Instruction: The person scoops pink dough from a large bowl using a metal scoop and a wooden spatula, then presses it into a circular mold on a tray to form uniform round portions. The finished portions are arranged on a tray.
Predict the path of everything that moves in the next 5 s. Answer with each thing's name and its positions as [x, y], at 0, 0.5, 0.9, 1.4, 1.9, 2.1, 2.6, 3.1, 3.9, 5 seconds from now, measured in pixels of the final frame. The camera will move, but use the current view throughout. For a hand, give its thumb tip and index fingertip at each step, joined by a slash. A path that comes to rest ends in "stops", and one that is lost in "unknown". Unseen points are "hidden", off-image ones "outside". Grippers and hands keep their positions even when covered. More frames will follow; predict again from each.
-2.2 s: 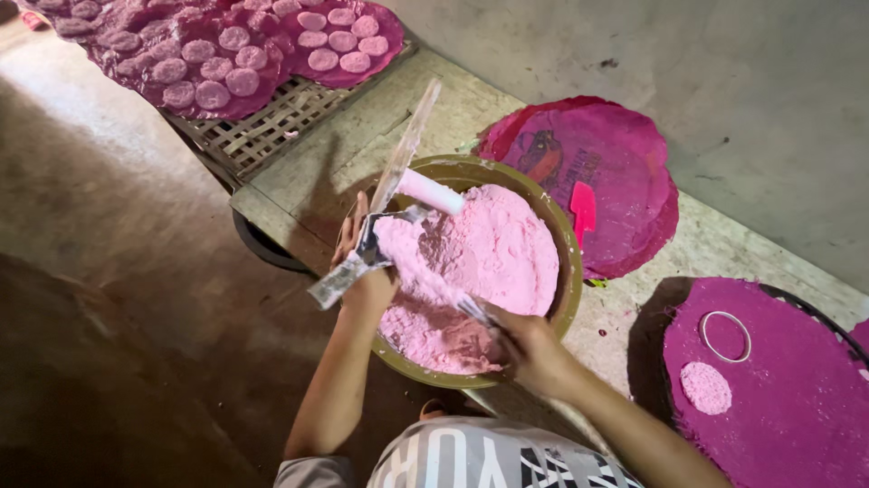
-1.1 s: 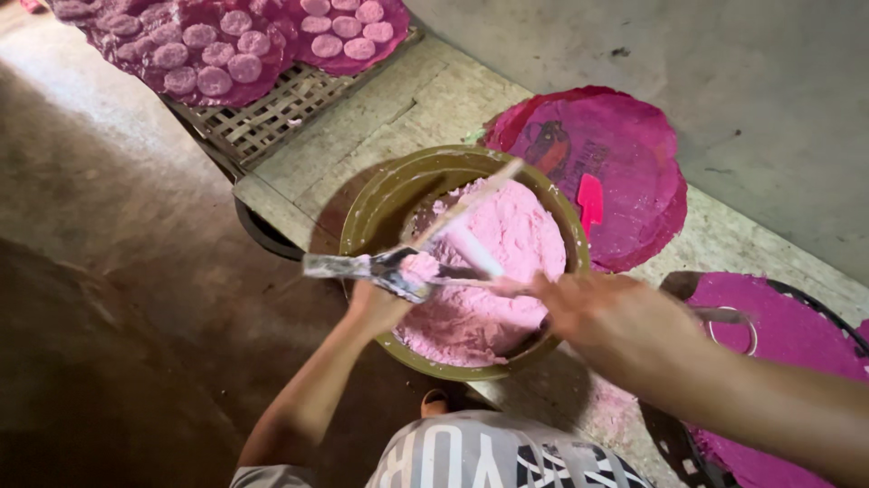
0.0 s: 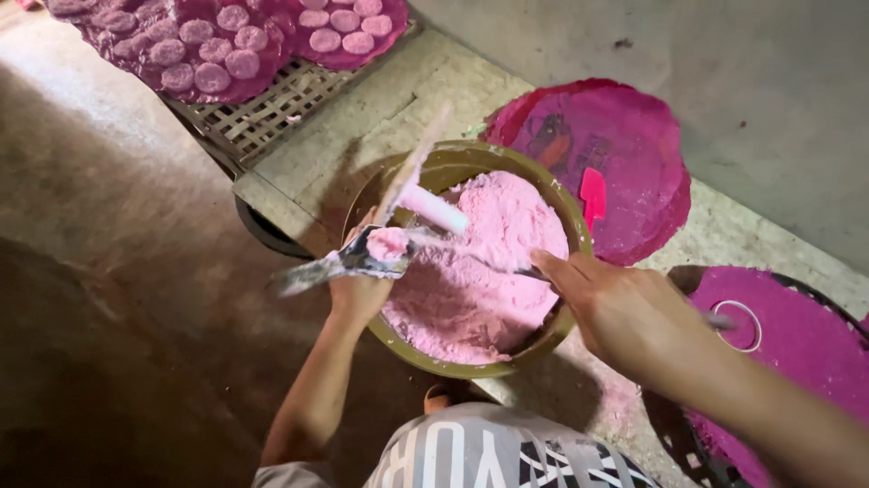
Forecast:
hand dough press with plunger: [380, 241] [378, 235] [382, 212] [435, 227] [787, 429] outside outside outside [713, 268] outside
wooden-handled spatula knife: [523, 271] [488, 287] [483, 287] [500, 285] [472, 252] stops
white ring mold: [736, 325] [736, 325] [736, 325] [736, 325] [736, 325] [736, 325] [736, 325] [736, 325] [736, 325] [693, 342]
black round tray with magenta liner: [781, 359] [781, 359] [781, 359] [781, 359] [781, 359] [781, 359] [781, 359] [771, 382] [799, 392] [741, 317]
left hand: [410, 250]/[400, 225] [412, 243]/[403, 215] [402, 240]/[407, 213] [448, 270]/[457, 255] [718, 437]/[730, 396] [784, 484]/[789, 430] outside [714, 292]/[718, 266] [678, 364]/[660, 324] [699, 371]/[709, 354]
right hand: [560, 309]/[526, 253] [507, 308]/[483, 278] [495, 313]/[477, 288] [537, 276]/[547, 217] outside outside outside outside [765, 403]/[694, 308] outside

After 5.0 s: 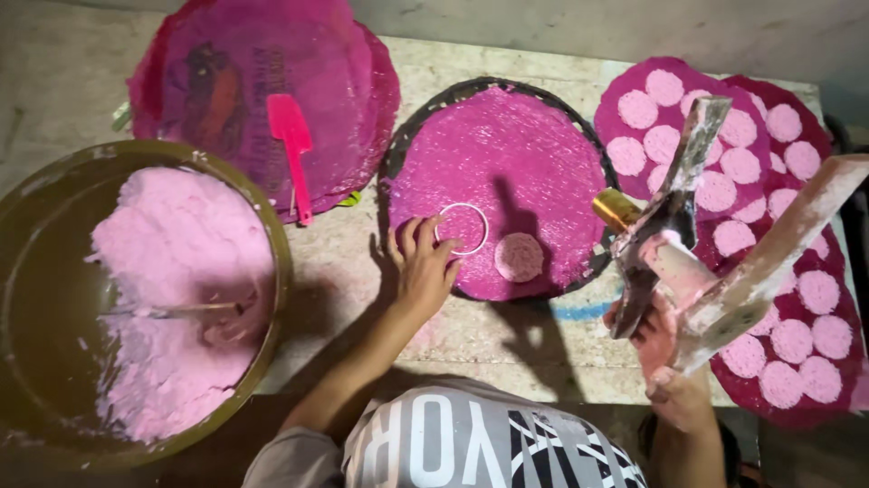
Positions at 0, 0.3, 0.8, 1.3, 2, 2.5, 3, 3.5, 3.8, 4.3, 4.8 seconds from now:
hand dough press with plunger: [675, 268] [667, 265] [499, 301] [514, 199] [473, 196] [461, 183] [465, 180] [458, 182] [530, 187] [608, 213] [597, 213]
white ring mold: [460, 229] [458, 236] [455, 238] [455, 238] [455, 238] [455, 238] [455, 238] [455, 238] [455, 238] [454, 230] [428, 185]
left hand: [458, 266]/[457, 247] [462, 267]/[465, 259] [383, 223]/[445, 174] [391, 158]/[408, 123] [356, 143]/[373, 132] [359, 113]/[373, 112] [361, 119]/[381, 116] [352, 109]/[381, 99] [431, 231]/[431, 160] [447, 258]/[455, 186] [408, 182]/[382, 133]
right hand: [656, 373]/[648, 286] [657, 373]/[643, 288] [589, 312]/[530, 349] [605, 200]/[585, 233] [517, 194]/[513, 222] [503, 195]/[504, 204] [510, 192]/[505, 207] [506, 201]/[492, 198] [579, 241]/[528, 212] [641, 276]/[588, 231] [641, 281]/[578, 243]

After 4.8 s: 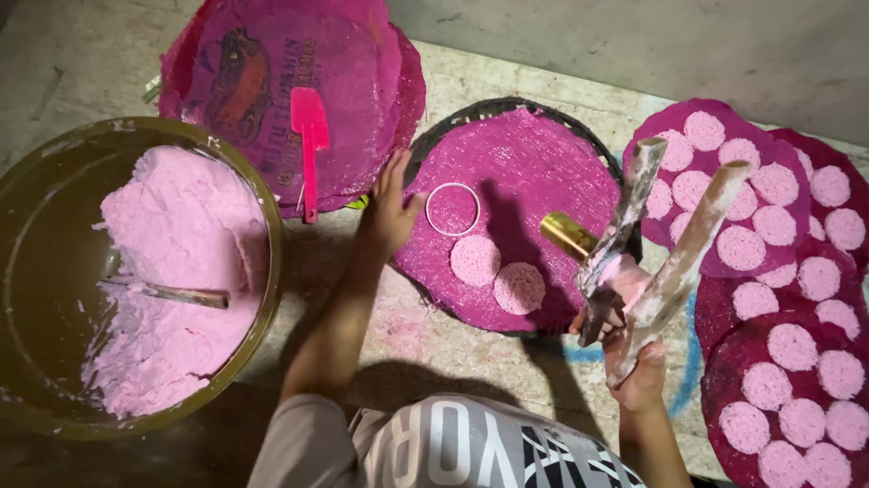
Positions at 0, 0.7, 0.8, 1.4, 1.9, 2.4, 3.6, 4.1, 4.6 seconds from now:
hand dough press with plunger: [627, 268] [616, 262] [595, 259] [495, 224] [495, 227] [470, 227] [568, 219] [624, 271] [525, 459]
white ring mold: [452, 209] [465, 242] [466, 244] [462, 248] [462, 248] [462, 248] [466, 255] [459, 212] [461, 195]
left hand: [433, 203]/[412, 151] [456, 282]/[466, 265] [458, 281]/[468, 256] [380, 145]/[405, 161] [391, 157]/[410, 174] [365, 148]/[386, 167] [461, 289]/[463, 216] [491, 268]/[499, 177] [482, 416]/[502, 405]
right hand: [667, 353]/[602, 295] [651, 338]/[595, 287] [637, 324]/[581, 288] [546, 228]/[552, 265] [533, 233]/[555, 268] [509, 239]/[510, 255] [612, 290]/[558, 268] [615, 352]/[603, 333] outside/[606, 443]

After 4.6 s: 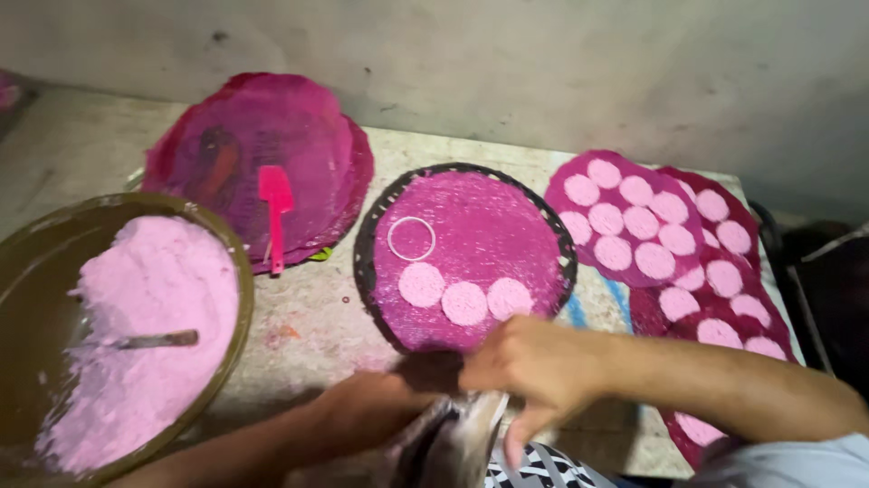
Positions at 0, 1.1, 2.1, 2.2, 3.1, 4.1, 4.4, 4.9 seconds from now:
hand dough press with plunger: [455, 434] outside outside outside [33, 419] [63, 396] outside outside
wooden-handled spatula knife: [149, 340] [120, 365] hidden hidden hidden [30, 400] [58, 402] [99, 370]
left hand: [427, 417]/[446, 407] outside outside outside [78, 409]/[72, 375] [105, 409]/[88, 381] [52, 422]/[10, 379] outside
right hand: [520, 471]/[503, 390] [154, 376]/[143, 334] [145, 339]/[157, 338] [125, 357]/[144, 357] [100, 404]/[63, 391] [67, 399]/[47, 387] [77, 410]/[40, 394] [114, 383]/[75, 377]

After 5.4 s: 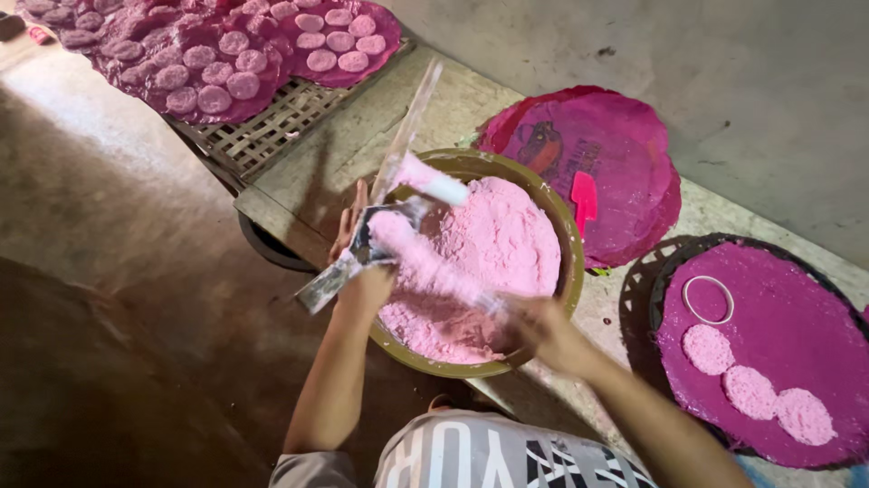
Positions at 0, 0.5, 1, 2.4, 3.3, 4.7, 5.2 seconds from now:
hand dough press with plunger: [382, 228] [377, 212] [426, 243] [852, 427] [699, 399] [759, 319] [736, 315]
wooden-handled spatula knife: [486, 301] [475, 277] hidden [480, 273] stops
black round tray with magenta liner: [763, 350] [763, 350] [763, 350] [757, 340] [785, 312] stops
left hand: [405, 225]/[391, 199] [404, 241]/[376, 204] [438, 287]/[443, 273] [669, 263]/[664, 250] [698, 256]/[753, 257] [683, 232]/[701, 239] [669, 222]/[690, 233]
right hand: [504, 312]/[480, 289] [488, 301]/[474, 279] [523, 287]/[523, 250] outside/[797, 485] [807, 448]/[733, 458] [818, 347]/[799, 389] [788, 349]/[764, 388]

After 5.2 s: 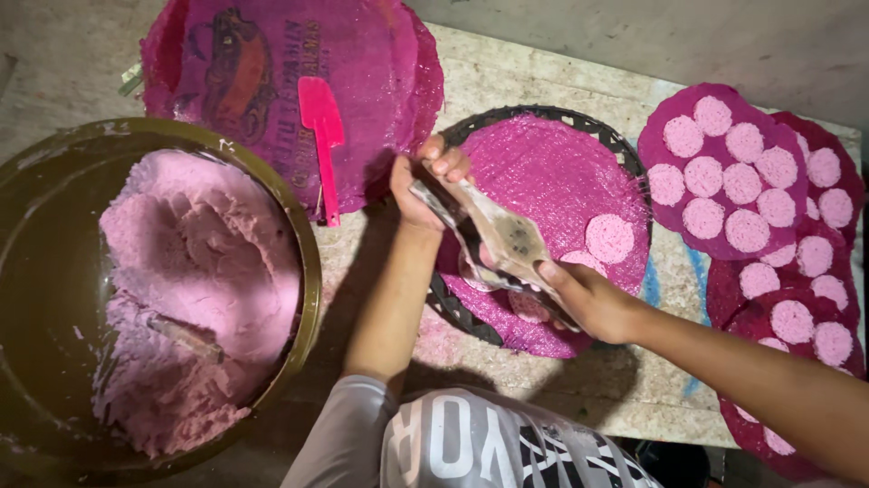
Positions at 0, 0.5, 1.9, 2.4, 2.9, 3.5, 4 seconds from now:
hand dough press with plunger: [498, 241] [513, 229] [609, 236] [490, 189] [488, 189] [486, 192] [490, 179]
white ring mold: [481, 267] [481, 267] [468, 208] [463, 216] stops
left hand: [402, 154]/[429, 160] [419, 143]/[444, 147] [481, 226]/[463, 155] [373, 109]/[409, 128] [396, 122]/[413, 141] [397, 117]/[417, 138] [401, 106]/[417, 126]
right hand: [548, 262]/[544, 296] [554, 250]/[546, 273] [666, 305]/[598, 262] [536, 193]/[546, 241] [530, 198]/[544, 224] [531, 198]/[541, 238] [526, 190]/[533, 211]

